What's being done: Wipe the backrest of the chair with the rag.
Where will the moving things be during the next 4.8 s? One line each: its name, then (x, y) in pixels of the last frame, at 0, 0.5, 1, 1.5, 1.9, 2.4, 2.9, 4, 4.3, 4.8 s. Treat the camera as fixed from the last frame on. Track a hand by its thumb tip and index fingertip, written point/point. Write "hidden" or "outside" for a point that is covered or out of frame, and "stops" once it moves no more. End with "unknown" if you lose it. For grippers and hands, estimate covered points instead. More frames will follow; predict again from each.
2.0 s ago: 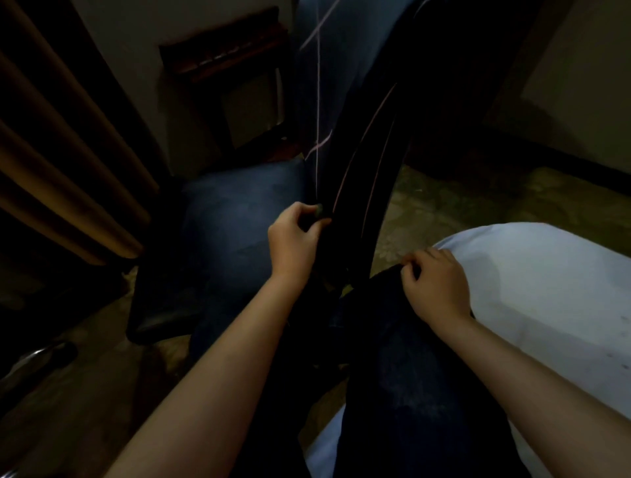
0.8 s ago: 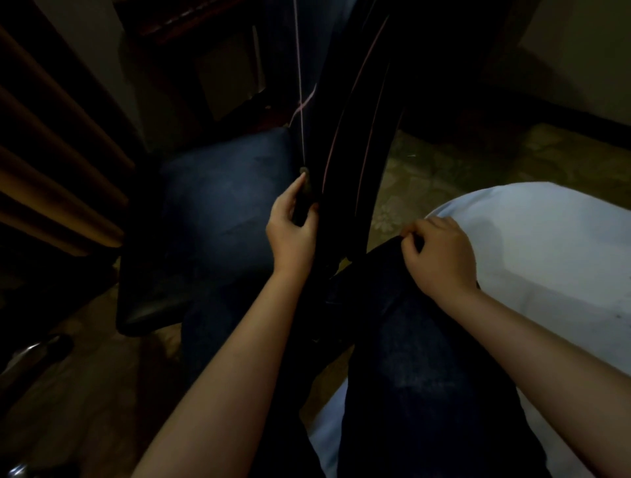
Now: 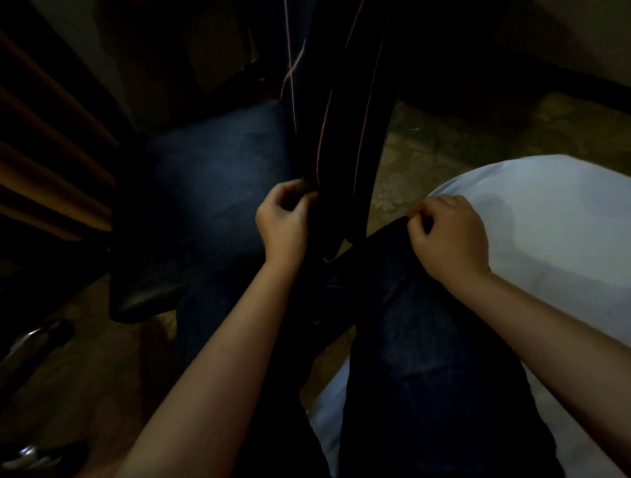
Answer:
dark olive-brown rag: (296, 196) (316, 210) (300, 108) (301, 88) outside (325, 78) (315, 57) (316, 170) (338, 189) (328, 191)
blue padded swivel chair: (279, 133) (279, 133) (279, 133) (279, 133) (358, 58) (295, 42) (280, 30) (278, 134) (283, 143) (281, 147)
left hand: (312, 196)/(306, 186) (327, 220)/(326, 207) (319, 120)/(310, 97) (317, 97)/(311, 73) outside (333, 88)/(325, 57) (320, 64)/(313, 41) (327, 168)/(319, 165) (344, 186)/(339, 176) (339, 202)/(337, 193)
right hand: (417, 212)/(413, 216) (416, 211)/(411, 215) (402, 199)/(395, 195) outside outside outside outside (355, 163)/(371, 147) stops

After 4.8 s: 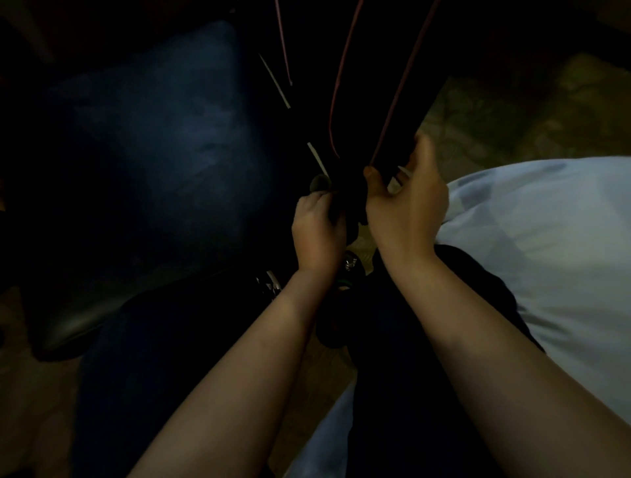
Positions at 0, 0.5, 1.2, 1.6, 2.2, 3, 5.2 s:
dark olive-brown rag: (325, 192) (327, 189) (331, 198) (345, 191) (342, 203) (345, 207) (348, 207)
blue padded swivel chair: (256, 123) (253, 124) (246, 113) (254, 126) (251, 133) (255, 135) (243, 151)
left hand: (340, 210)/(338, 196) (344, 211)/(339, 198) (341, 202)/(342, 193) (356, 194)/(347, 186) (344, 217)/(335, 208) (361, 199)/(357, 191) (350, 211)/(352, 208)
right hand: (372, 167)/(394, 134) (373, 164)/(393, 136) (369, 164)/(388, 140) (367, 165)/(393, 142) (368, 162)/(392, 143) (366, 166)/(390, 146) (373, 149)/(389, 146)

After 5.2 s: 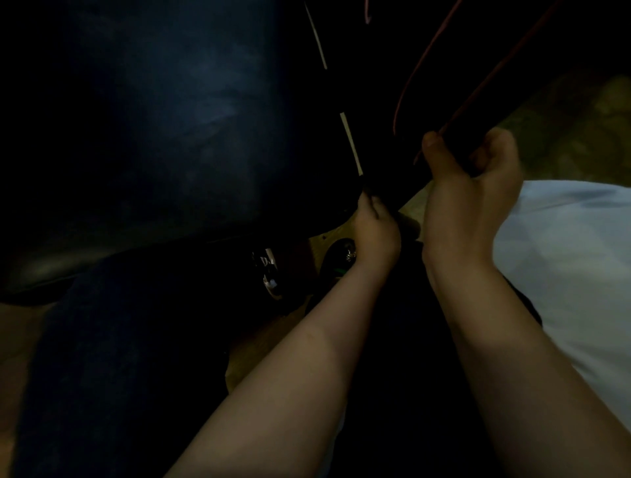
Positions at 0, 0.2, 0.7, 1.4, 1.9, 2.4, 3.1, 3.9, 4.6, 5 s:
dark olive-brown rag: (371, 195) (371, 194) (369, 203) (367, 185) (383, 178) outside hidden hidden hidden hidden
blue padded swivel chair: (286, 103) (288, 102) (292, 92) (294, 92) (293, 41) outside hidden hidden hidden hidden
left hand: (373, 200)/(374, 197) (369, 200)/(376, 204) (377, 204)/(384, 212) (371, 190)/(379, 200) (399, 177)/(404, 202) (568, 6)/outside unknown

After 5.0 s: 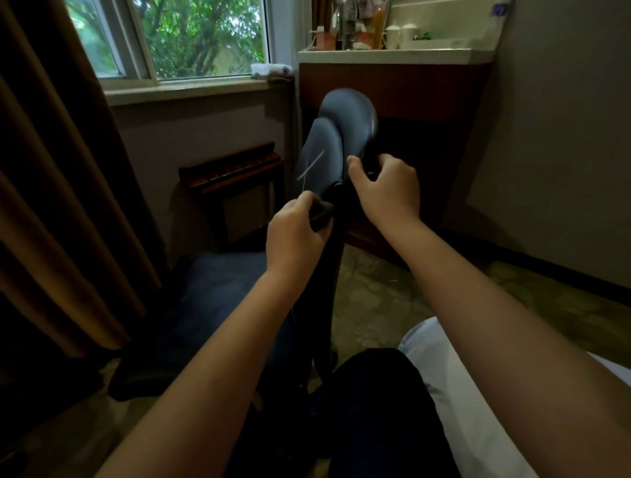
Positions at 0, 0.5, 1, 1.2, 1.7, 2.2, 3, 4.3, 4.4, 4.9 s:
dark olive-brown rag: (319, 214) (326, 231) (330, 226) (325, 240) (323, 213) (320, 225) (316, 222) (315, 242) (316, 245) (320, 228)
blue padded swivel chair: (325, 256) (331, 256) (289, 249) (285, 246) (323, 261) (325, 261) (325, 259) (327, 267) stops
left hand: (330, 215)/(318, 205) (330, 242)/(327, 220) (336, 234)/(331, 212) (333, 253)/(325, 231) (331, 224)/(328, 205) (327, 231)/(323, 212) (322, 226)/(320, 222) (319, 250)/(321, 236) (320, 248)/(322, 236) (323, 232)/(324, 219)
right hand: (352, 153)/(364, 173) (361, 153)/(369, 173) (359, 156)/(368, 175) (359, 155)/(367, 177) (357, 156)/(365, 177) (357, 156)/(365, 177) (346, 171)/(359, 198) (345, 265)/(342, 245) (343, 265)/(339, 247) (339, 267)/(338, 251)

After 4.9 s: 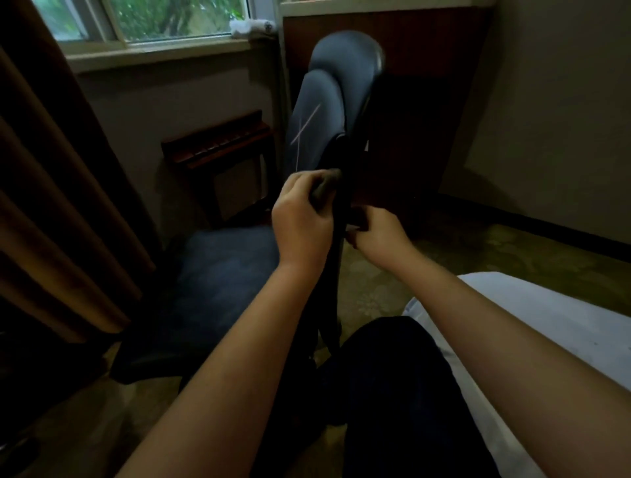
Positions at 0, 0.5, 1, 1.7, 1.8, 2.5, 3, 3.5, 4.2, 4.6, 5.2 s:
dark olive-brown rag: (324, 187) (307, 250) (319, 255) (319, 266) (317, 250) (314, 265) (323, 293) (324, 286) (325, 315) (323, 328) (319, 276)
blue padded swivel chair: (335, 237) (304, 226) (295, 224) (299, 226) (299, 224) (297, 236) (296, 241) (295, 243) (296, 253) (294, 255) (293, 235)
left hand: (328, 192)/(328, 177) (313, 256)/(311, 246) (324, 259)/(324, 253) (326, 265)/(321, 260) (325, 249)/(320, 241) (322, 262)/(317, 256) (327, 293)/(322, 288) (329, 285)/(321, 280) (331, 317)/(324, 312) (330, 329)/(326, 326) (332, 273)/(326, 274)
right hand: (345, 231)/(343, 215) (341, 240)/(342, 217) (341, 250)/(349, 229) (338, 278)/(343, 255) (342, 287)/(343, 257) (348, 300)/(342, 269) (352, 294)/(343, 273) (352, 293)/(344, 274) (351, 291)/(346, 273) stops

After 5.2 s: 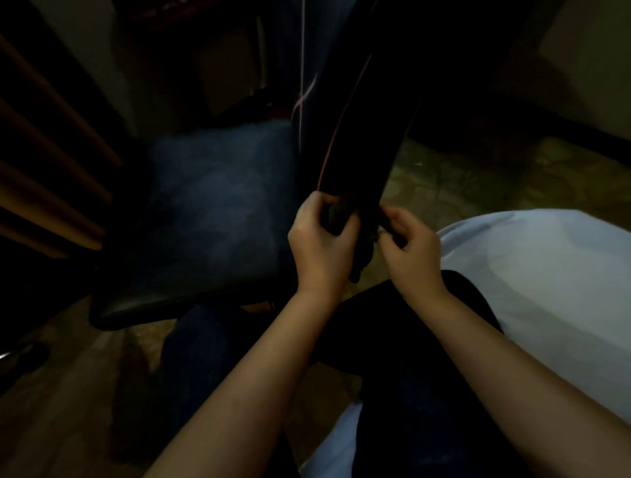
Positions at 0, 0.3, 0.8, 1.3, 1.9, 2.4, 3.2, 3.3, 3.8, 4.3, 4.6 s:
dark olive-brown rag: (334, 216) (354, 100) (388, 17) (337, 83) (353, 65) (384, 142) (253, 194) (237, 202) (240, 187) (324, 220) (279, 230)
blue padded swivel chair: (294, 148) outside hidden hidden hidden hidden hidden hidden hidden hidden hidden
left hand: (354, 211)/(344, 212) (381, 103)/(364, 90) (403, 34)/outside (359, 94)/(335, 52) (356, 22)/(328, 34) outside/(297, 45) unknown
right hand: (381, 231)/(372, 206) (406, 129)/(404, 103) outside outside (383, 137)/(389, 78) outside/(483, 17) (379, 112)/(329, 84) (380, 127)/(342, 75) (370, 48)/(335, 4) (441, 83)/(399, 89) (429, 115)/(386, 143)

